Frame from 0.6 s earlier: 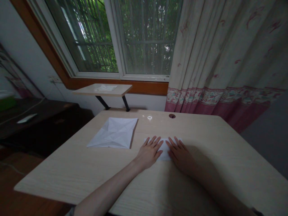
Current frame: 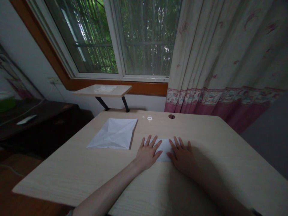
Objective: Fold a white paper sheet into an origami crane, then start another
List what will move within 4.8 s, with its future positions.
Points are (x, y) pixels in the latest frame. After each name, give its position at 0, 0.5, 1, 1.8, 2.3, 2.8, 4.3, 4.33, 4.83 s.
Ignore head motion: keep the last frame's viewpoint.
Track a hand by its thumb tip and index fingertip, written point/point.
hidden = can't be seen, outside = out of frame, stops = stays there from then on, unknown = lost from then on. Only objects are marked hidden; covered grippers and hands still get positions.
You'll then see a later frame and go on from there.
left hand: (161, 152)/(162, 142) (165, 161)/(164, 145) (163, 158)/(164, 157) (157, 146)/(161, 143) (151, 143)/(157, 138) (151, 140)/(155, 134) (162, 156)/(165, 145) stops
right hand: (169, 152)/(169, 141) (171, 149)/(169, 141) (171, 149)/(169, 141) (175, 149)/(169, 144) (179, 146)/(175, 142) (178, 142)/(177, 136) (179, 143)/(180, 131) (179, 143)/(180, 131) (182, 141)/(181, 134)

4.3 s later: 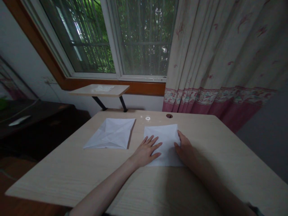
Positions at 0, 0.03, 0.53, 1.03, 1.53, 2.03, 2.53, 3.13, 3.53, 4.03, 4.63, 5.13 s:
white origami paper sheet: (164, 146) (164, 146) (165, 146) (165, 146) (165, 149) (164, 150) (155, 152) (153, 152) (154, 155) (159, 154) (162, 149) (162, 149)
left hand: (160, 155)/(163, 144) (160, 155)/(163, 144) (160, 155)/(163, 145) (161, 156)/(163, 145) (164, 167)/(163, 145) (160, 148)/(158, 135) (142, 135)/(148, 127) (147, 136)/(151, 129) (151, 142)/(156, 135) (153, 142)/(156, 138) (155, 146)/(160, 145) (157, 151)/(162, 142)
right hand: (177, 142)/(177, 130) (177, 142)/(177, 130) (179, 139)/(179, 133) (179, 138)/(178, 132) (179, 135)/(176, 130) unknown

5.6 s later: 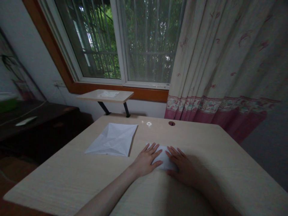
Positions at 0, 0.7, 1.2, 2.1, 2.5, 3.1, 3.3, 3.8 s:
left hand: (162, 163)/(163, 151) (160, 169)/(161, 163) (157, 162)/(161, 160) (150, 153)/(154, 149) (152, 154)/(156, 151) (151, 157)/(157, 156) (154, 157)/(158, 156) (160, 160)/(162, 153)
right hand: (167, 172)/(165, 153) (171, 169)/(165, 160) (171, 169)/(165, 162) (185, 156)/(177, 151) (184, 156)/(177, 150) (183, 158)/(176, 155) stops

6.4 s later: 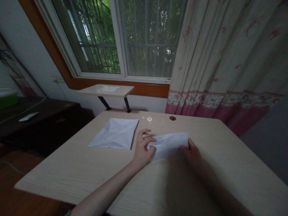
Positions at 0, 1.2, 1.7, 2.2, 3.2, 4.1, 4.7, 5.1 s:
right hand: (181, 145)/(181, 143) (184, 145)/(180, 138) (183, 146)/(180, 139) (183, 147)/(179, 142) (180, 147)/(178, 142) (182, 145)/(179, 142) (180, 147)/(173, 142) (175, 152)/(173, 143)

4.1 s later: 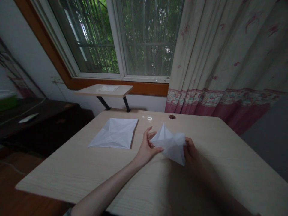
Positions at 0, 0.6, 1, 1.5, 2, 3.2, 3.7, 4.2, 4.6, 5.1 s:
white origami paper sheet: (170, 145) (166, 148) (168, 149) (173, 145) (169, 142) (166, 149) stops
left hand: (163, 149)/(152, 129) (162, 146)/(157, 133) (162, 146)/(162, 139) (162, 147)/(158, 136) (159, 142)/(157, 140) (158, 147)/(162, 139) (158, 157)/(165, 142) (158, 155)/(164, 141) (157, 155)/(165, 140) (166, 160)/(165, 138)
right hand: (182, 143)/(179, 141) (179, 145)/(173, 141) (175, 150)/(173, 142) (178, 143)/(178, 139) (176, 148)/(176, 145) (174, 148)/(171, 142) (174, 150)/(170, 143) (170, 161)/(167, 143) (172, 154)/(168, 144) (174, 152)/(169, 145)

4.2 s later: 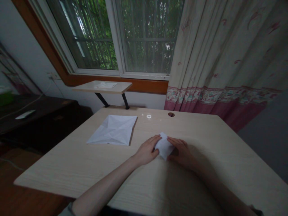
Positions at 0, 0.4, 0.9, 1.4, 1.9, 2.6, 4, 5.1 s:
left hand: (157, 151)/(163, 138) (155, 152)/(163, 137) (164, 156)/(163, 135) (164, 156)/(164, 145) (163, 157)/(164, 141) (163, 158)/(163, 137) (164, 157)/(164, 138) (163, 157)/(162, 135)
right hand: (168, 157)/(166, 140) (170, 150)/(167, 141) (172, 148)/(168, 142) (175, 145)/(171, 137) (174, 143)/(172, 137) (174, 142)/(173, 138) (170, 146)/(174, 145) (174, 145)/(170, 141)

